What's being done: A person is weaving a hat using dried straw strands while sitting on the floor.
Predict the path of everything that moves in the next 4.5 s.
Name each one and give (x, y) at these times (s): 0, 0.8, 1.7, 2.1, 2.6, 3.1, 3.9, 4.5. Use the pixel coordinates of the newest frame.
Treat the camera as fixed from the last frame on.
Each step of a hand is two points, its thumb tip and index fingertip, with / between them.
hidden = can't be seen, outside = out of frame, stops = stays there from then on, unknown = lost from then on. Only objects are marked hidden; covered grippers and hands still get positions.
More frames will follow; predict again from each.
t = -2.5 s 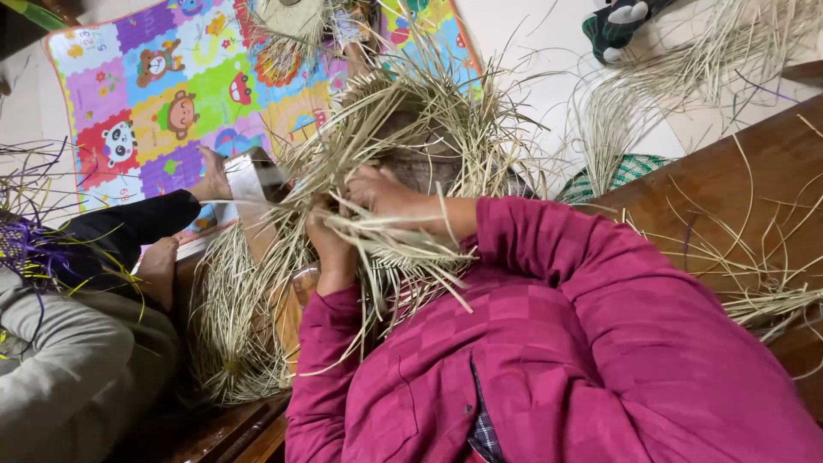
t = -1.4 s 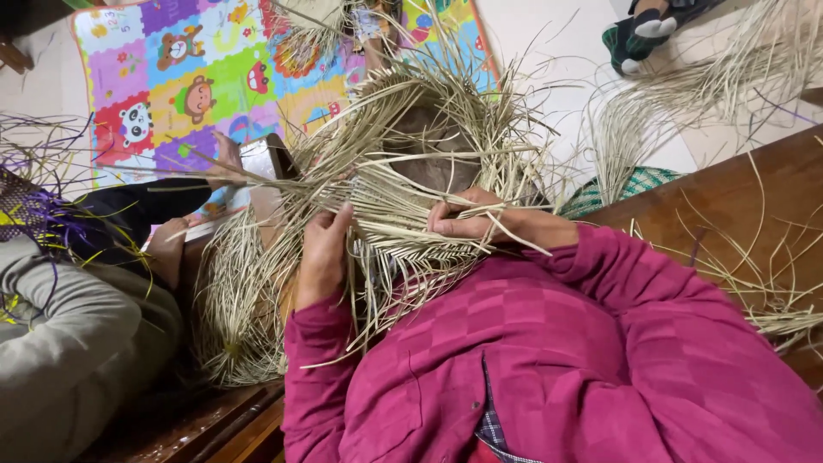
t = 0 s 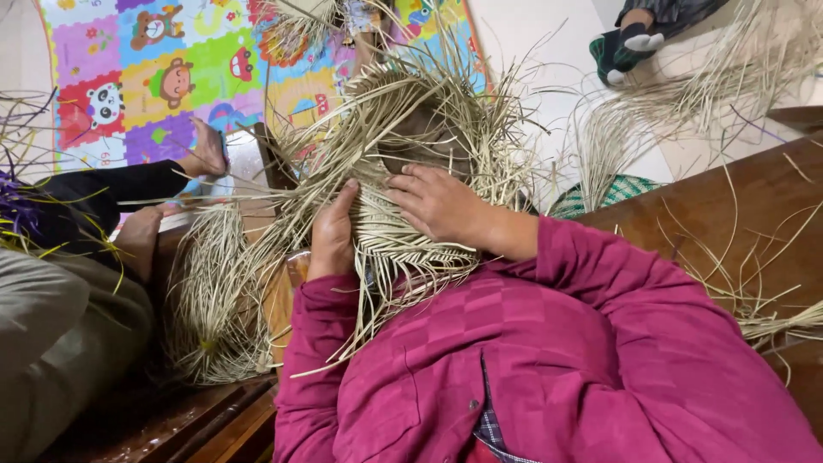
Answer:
partly woven straw hat: (411, 177) (407, 179) (412, 196) (408, 185) (411, 185) (421, 194) (429, 191) (419, 200)
left hand: (350, 179)/(361, 187) (373, 203)/(379, 209) (380, 194)/(387, 197) (374, 204)/(371, 196) (390, 201)/(397, 209) (367, 209)/(369, 217) (374, 250)/(374, 251) (361, 249)/(369, 246)
right hand: (398, 212)/(386, 190) (396, 220)/(379, 213) (404, 224)/(387, 218) (370, 206)/(372, 197) (381, 220)/(381, 211) (369, 341)/(363, 333) (364, 349)/(354, 353) (385, 202)/(383, 196)

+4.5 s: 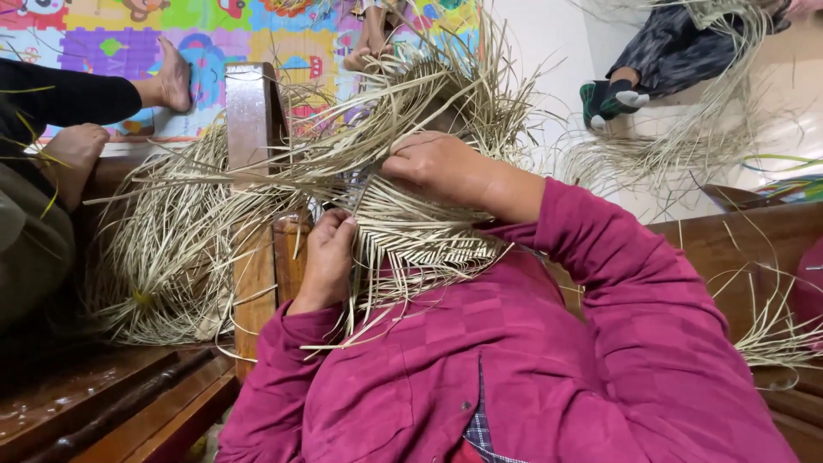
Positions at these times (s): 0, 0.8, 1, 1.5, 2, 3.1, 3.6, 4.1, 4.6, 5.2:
partly woven straw hat: (422, 183) (425, 169) (427, 169) (428, 172) (428, 171) (427, 176) (426, 168) (429, 164) (435, 169) (430, 164)
left hand: (347, 220)/(355, 218) (359, 199)/(353, 219) (361, 189)/(362, 199) (376, 181)/(373, 201) (369, 199)/(368, 209) (363, 192)/(366, 196) (363, 191)/(364, 197) (366, 183)/(362, 182) (371, 190)/(373, 190) (371, 177)/(369, 175)
right hand: (390, 176)/(389, 169) (392, 189)/(366, 183) (391, 185)/(369, 183) (378, 179)/(361, 183) (363, 188)/(360, 180) (380, 200)/(384, 201) (358, 178)/(368, 177) (357, 164)/(351, 166) (346, 176)/(353, 174) (353, 180)/(359, 165)

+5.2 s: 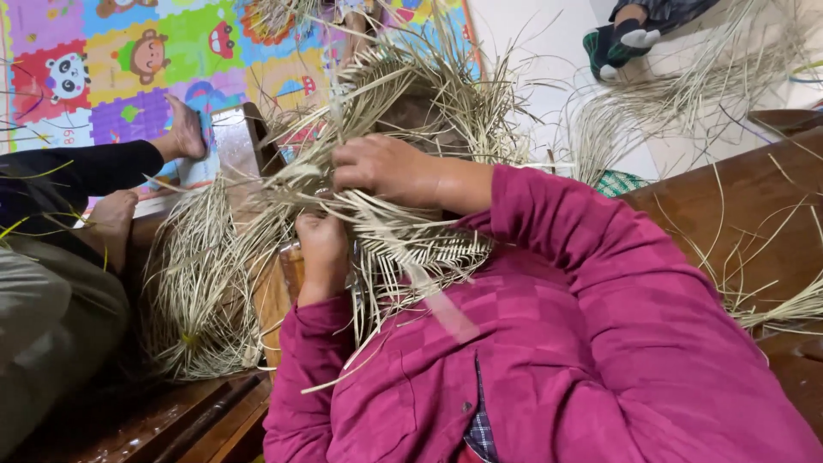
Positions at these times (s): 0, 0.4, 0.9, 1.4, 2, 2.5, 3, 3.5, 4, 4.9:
partly woven straw hat: (409, 167) (420, 168) (412, 168) (389, 172) (408, 169) (414, 172) (407, 165) (413, 162) (403, 175) (405, 171)
left hand: (352, 192)/(351, 191) (356, 205)/(355, 207) (364, 202)/(365, 199) (359, 194)/(362, 197) (353, 197)/(350, 208) (352, 191)/(350, 196) (342, 183)/(342, 180) (358, 169)/(351, 196) (357, 163)/(353, 179) (345, 186)/(339, 189)
right hand: (338, 198)/(341, 183) (332, 193)/(338, 187) (338, 186)/(337, 175) (335, 191)/(344, 187) (345, 180)/(350, 172) (333, 196)/(343, 178) (327, 180)/(337, 178) (348, 169)/(351, 163) (338, 184)/(339, 177) (378, 216)/(359, 219)

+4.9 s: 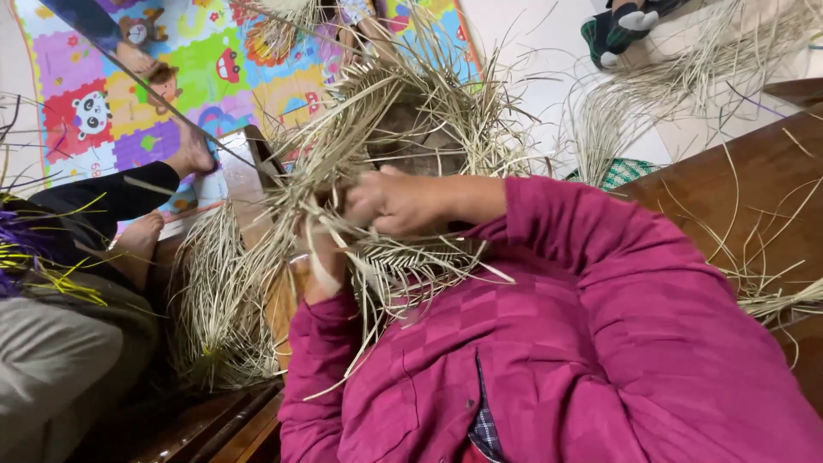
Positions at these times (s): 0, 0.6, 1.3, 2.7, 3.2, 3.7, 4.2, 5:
partly woven straw hat: (401, 177) (401, 182) (394, 191) (397, 190) (396, 190) (394, 187) stops
left hand: (344, 199)/(339, 202) (198, 229)/(224, 239) (334, 217)/(330, 233) (340, 216)/(341, 220) (338, 238)/(346, 242) (333, 241)/(339, 243) stops
right hand: (380, 225)/(361, 229) (461, 211)/(453, 226) (461, 168)/(438, 182) (405, 185)/(383, 196) (352, 219)/(353, 212) (366, 224)/(348, 213) (328, 238)/(331, 238) (309, 250)/(318, 237)

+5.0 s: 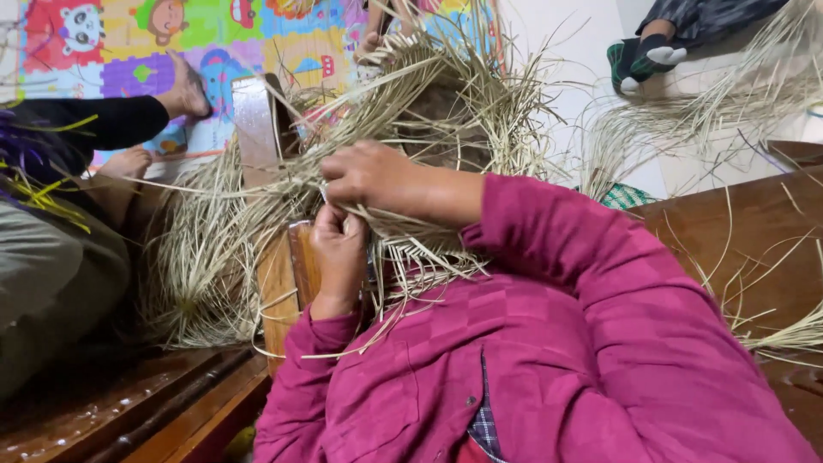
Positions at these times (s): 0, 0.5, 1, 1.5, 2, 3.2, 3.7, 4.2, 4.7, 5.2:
partly woven straw hat: (424, 167) (427, 170) (443, 168) (440, 160) (444, 155) (443, 157) (436, 158) (463, 166) (447, 168) (432, 173)
left hand: (355, 207)/(359, 211) (361, 207)/(368, 211) (354, 193)/(361, 206) (358, 189)/(363, 202) (353, 198)/(357, 206) (363, 182)/(366, 188) (360, 186)/(361, 189) (358, 185)/(355, 194) (349, 195)/(329, 191) (336, 171)/(330, 190)
right hand: (330, 209)/(341, 197) (347, 203)/(357, 196) (359, 203)/(365, 201) (351, 192)/(351, 184) (359, 198)/(365, 194) (370, 187)/(372, 187) (362, 191)/(362, 173) (384, 221)/(385, 226) (413, 224)/(404, 228) (442, 220)/(423, 227)

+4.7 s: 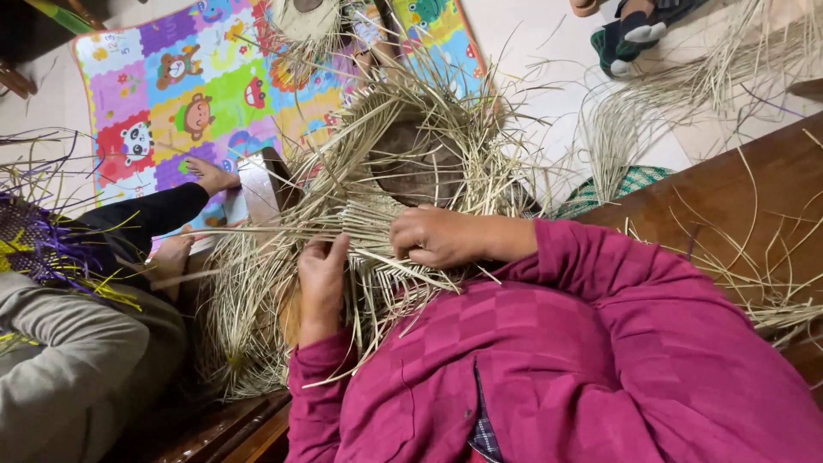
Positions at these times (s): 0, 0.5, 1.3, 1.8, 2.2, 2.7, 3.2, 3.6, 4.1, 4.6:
partly woven straw hat: (405, 203) (396, 209) (425, 189) (422, 179) stops
bundle of dried straw strands: (784, 319) (784, 319) (784, 319) (784, 319) (789, 263) (781, 259) (659, 175) (622, 188) (617, 187) (585, 233)
left hand: (346, 238)/(332, 237) (333, 218)/(333, 236) (281, 226)/(287, 251) (241, 268)/(265, 264) (239, 297)/(247, 293) (233, 296)/(240, 290) (241, 284)/(244, 280) (462, 195)/(474, 185) (509, 209)/(511, 204) (506, 224)/(502, 225)
right hand: (411, 252)/(404, 257) (437, 242)/(421, 252) (543, 240)/(535, 238) (711, 233)/(709, 221) (731, 299)/(709, 283) (712, 243)/(705, 250) (649, 147)/(645, 154) (600, 151)/(594, 150) (582, 155)/(575, 158) (564, 256)/(543, 241)

